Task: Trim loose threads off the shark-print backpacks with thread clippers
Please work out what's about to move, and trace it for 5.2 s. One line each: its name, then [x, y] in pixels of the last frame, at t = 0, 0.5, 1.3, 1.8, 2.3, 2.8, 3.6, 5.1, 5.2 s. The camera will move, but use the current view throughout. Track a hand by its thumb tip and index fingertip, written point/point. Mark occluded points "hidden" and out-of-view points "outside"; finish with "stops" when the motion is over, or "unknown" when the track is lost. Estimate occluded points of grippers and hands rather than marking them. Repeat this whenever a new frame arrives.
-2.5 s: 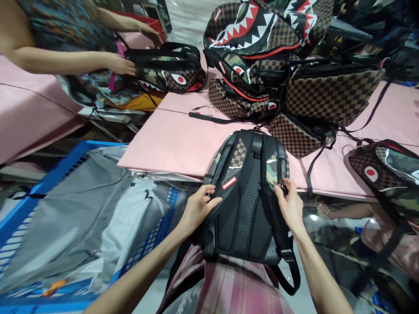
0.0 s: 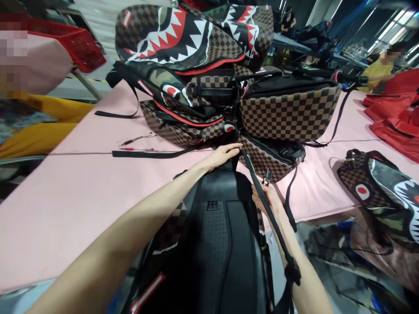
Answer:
shark-print backpack with black padded back: [208, 253] [210, 265] [212, 271] [213, 270] [218, 274] [214, 269] [217, 280] outside outside
black thread clippers: [267, 179] [285, 203] [288, 212] [288, 222] [293, 228] [290, 228] [282, 231] outside outside
left hand: [240, 149]/[242, 150] [256, 161]/[246, 164] [268, 199]/[265, 196] [276, 219]/[271, 220] [283, 212]/[275, 214] [273, 216]/[269, 221] [283, 223]/[274, 226] outside/[307, 309] outside
right hand: [254, 180]/[258, 188] [276, 205]/[266, 209] [275, 216]/[273, 217] [278, 224]/[279, 232] [283, 231]/[275, 229] [278, 230]/[273, 228] [289, 232]/[286, 229] outside outside

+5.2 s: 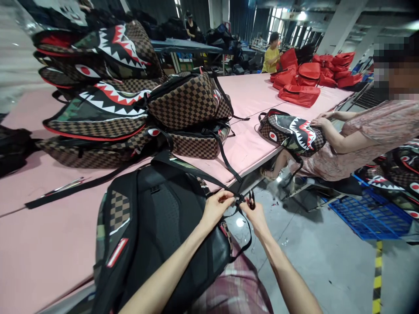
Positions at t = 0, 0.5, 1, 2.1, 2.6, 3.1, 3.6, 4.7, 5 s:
shark-print backpack with black padded back: [162, 234] [163, 235] [163, 240] [163, 237] [165, 231] [147, 242] [137, 251] [113, 268] [106, 270]
black thread clippers: [251, 200] [246, 198] [236, 204] [231, 214] [239, 205] [196, 254] [149, 272] outside outside
left hand: [235, 196]/[233, 197] [233, 206]/[235, 207] [213, 204]/[219, 199] [228, 201]/[225, 201] [222, 204]/[228, 201] outside/[62, 313] outside/[3, 299] outside/[34, 289] outside
right hand: [239, 202]/[242, 202] [237, 210]/[246, 211] [221, 208]/[221, 202] [232, 211]/[226, 212] [224, 211]/[227, 208] [185, 261]/[194, 231] [138, 267]/[127, 260] [9, 313]/[25, 308] [50, 310]/outside

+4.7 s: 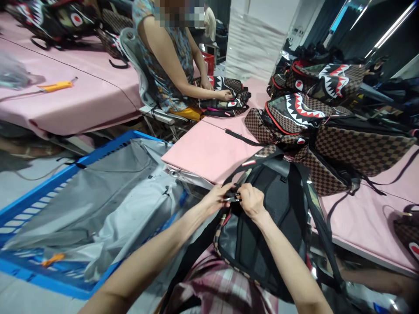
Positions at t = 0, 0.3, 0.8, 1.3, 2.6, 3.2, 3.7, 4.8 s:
shark-print backpack with black padded back: [270, 222] [269, 220] [271, 215] [264, 223] [274, 206] [276, 208] [274, 209] [267, 209]
black thread clippers: [234, 198] [234, 216] [246, 196] [313, 240] [324, 210] [330, 214] hidden [264, 165]
left hand: [236, 180]/[235, 186] [230, 167]/[230, 176] [251, 195]/[247, 189] unknown
right hand: [238, 193]/[234, 194] [238, 206]/[230, 204] [238, 196]/[233, 194] [310, 235]/[319, 223] [320, 207]/[309, 207] [323, 212]/[312, 212] unknown

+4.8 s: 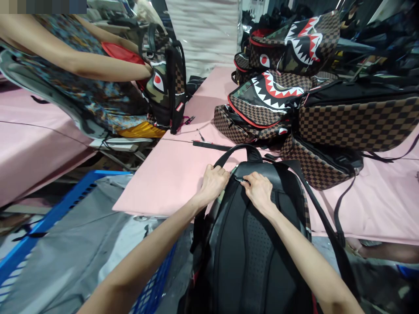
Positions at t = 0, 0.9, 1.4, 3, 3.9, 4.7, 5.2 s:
shark-print backpack with black padded back: [255, 244] [255, 244] [256, 245] [258, 265] [259, 260] [259, 266] [257, 265]
black thread clippers: [241, 181] [239, 176] [238, 179] [281, 260] hidden [282, 205] hidden
right hand: [243, 182]/[243, 180] [240, 178]/[240, 180] [241, 179]/[240, 180] [293, 249]/[288, 255] [290, 213]/[289, 205] [286, 209]/[284, 206] [282, 233]/[280, 230]

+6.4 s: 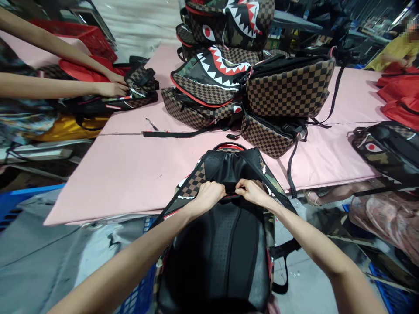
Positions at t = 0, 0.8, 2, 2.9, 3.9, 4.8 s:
shark-print backpack with black padded back: [219, 234] [217, 232] [215, 228] [218, 227] [217, 221] [219, 220]
black thread clippers: hidden hidden hidden [245, 178] [213, 158] [234, 191]
left hand: [223, 192]/[222, 195] [216, 184]/[215, 188] [217, 207]/[218, 211] [233, 200]/[234, 189] [203, 151]/[200, 157] unknown
right hand: [237, 191]/[236, 191] [227, 189]/[229, 191] [237, 190]/[237, 193] [239, 181]/[241, 174] [214, 160]/[214, 157] [237, 193]/[242, 176]

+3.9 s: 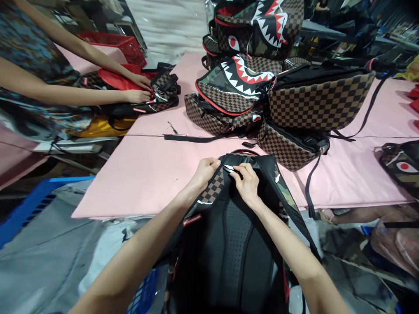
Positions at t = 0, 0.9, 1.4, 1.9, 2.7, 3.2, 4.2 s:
shark-print backpack with black padded back: [232, 240] [237, 242] [237, 253] [236, 263] [237, 247] [240, 249] [232, 246]
black thread clippers: [231, 169] [254, 210] hidden hidden [343, 267] [314, 266] [290, 235]
right hand: [232, 171]/[232, 168] [256, 213]/[262, 194] unknown

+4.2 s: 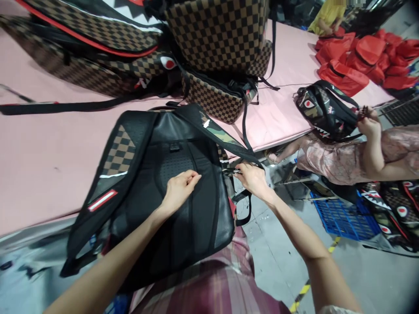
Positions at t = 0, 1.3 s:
left hand: [201, 176]/[199, 181] [222, 178]/[223, 175]

